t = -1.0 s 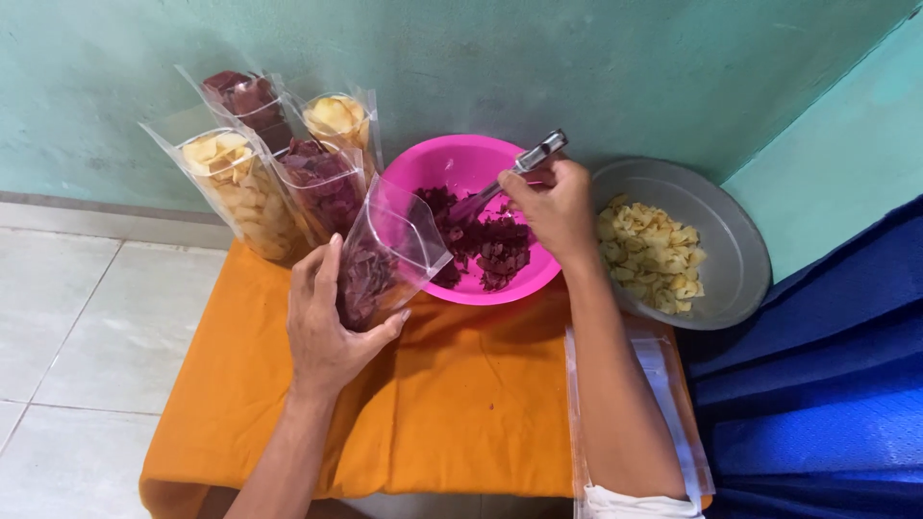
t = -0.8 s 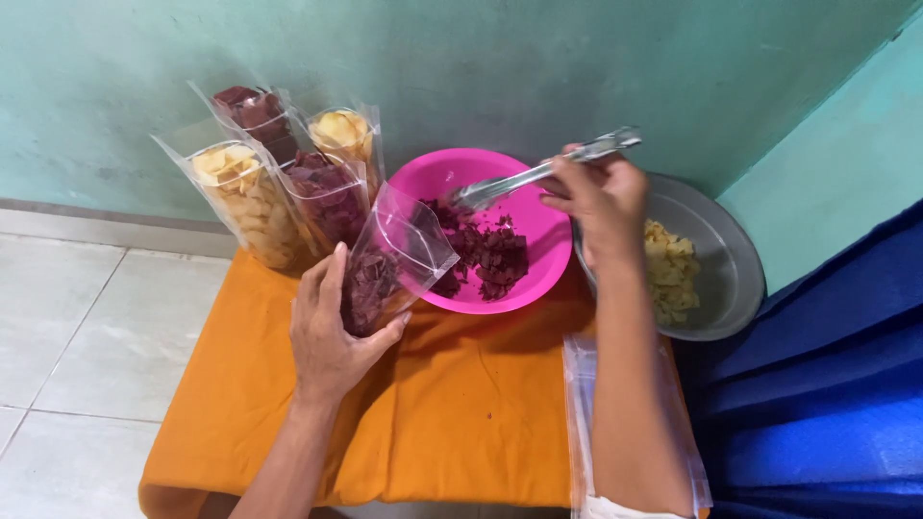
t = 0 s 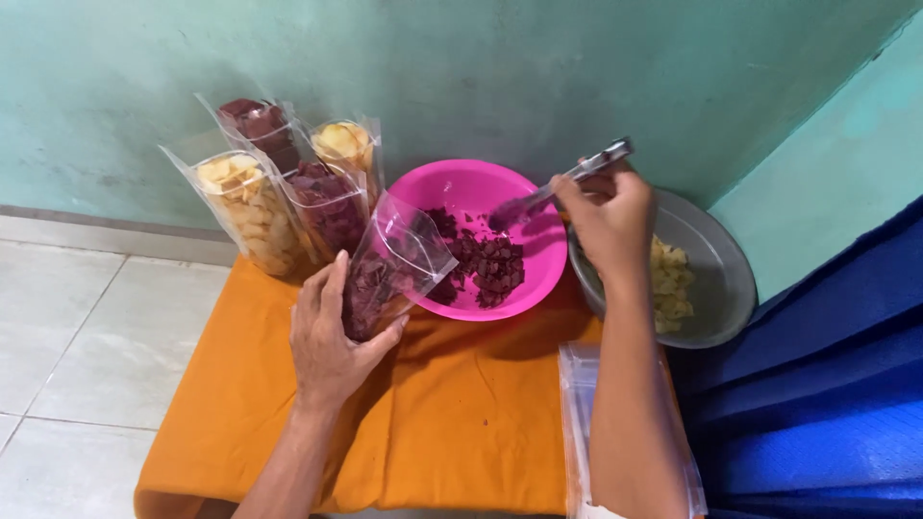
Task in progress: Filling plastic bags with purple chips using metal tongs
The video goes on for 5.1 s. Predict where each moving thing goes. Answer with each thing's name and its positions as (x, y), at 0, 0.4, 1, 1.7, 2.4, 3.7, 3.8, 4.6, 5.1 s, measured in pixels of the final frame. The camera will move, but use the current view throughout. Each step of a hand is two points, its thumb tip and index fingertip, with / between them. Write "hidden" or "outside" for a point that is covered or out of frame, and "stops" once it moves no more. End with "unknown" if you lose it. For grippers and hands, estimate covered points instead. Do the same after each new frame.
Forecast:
metal tongs: (560, 185) (537, 212) (489, 225) (511, 191) (524, 195) (553, 183) (555, 178) (557, 195) (504, 230)
right hand: (557, 183)/(582, 165) (537, 199)/(555, 200) (492, 211)/(508, 214) (533, 173)/(547, 167) (533, 186)/(558, 185) (585, 163)/(589, 171) (586, 158)/(588, 168) (557, 181)/(579, 179) (511, 214)/(524, 214)

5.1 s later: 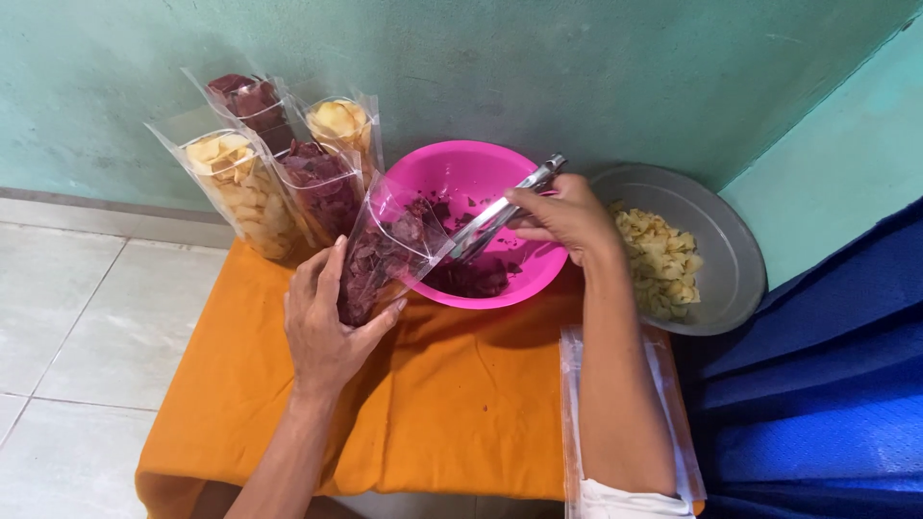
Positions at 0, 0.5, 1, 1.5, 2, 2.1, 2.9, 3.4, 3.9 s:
metal tongs: (505, 209) (534, 178) (508, 147) (488, 153) (496, 139) (493, 142) (536, 193) (516, 221) (508, 234)
clear bag of purple chips: (384, 257) (384, 250) (382, 249) (381, 249) (376, 250) (373, 249) (345, 266) (351, 266) (357, 272)
left hand: (401, 304)/(343, 238) (400, 304)/(339, 234) (400, 302)/(339, 234) (400, 298)/(338, 234) (397, 297)/(333, 236) (398, 295)/(332, 237) (397, 308)/(329, 251) stops
right hand: (512, 193)/(526, 193) (554, 157)/(566, 157) (536, 118)/(550, 119) (508, 128)/(528, 121) (522, 121)/(539, 107) (520, 121)/(537, 106) (543, 181)/(560, 167) (565, 165)/(587, 155) (531, 149)/(546, 140)

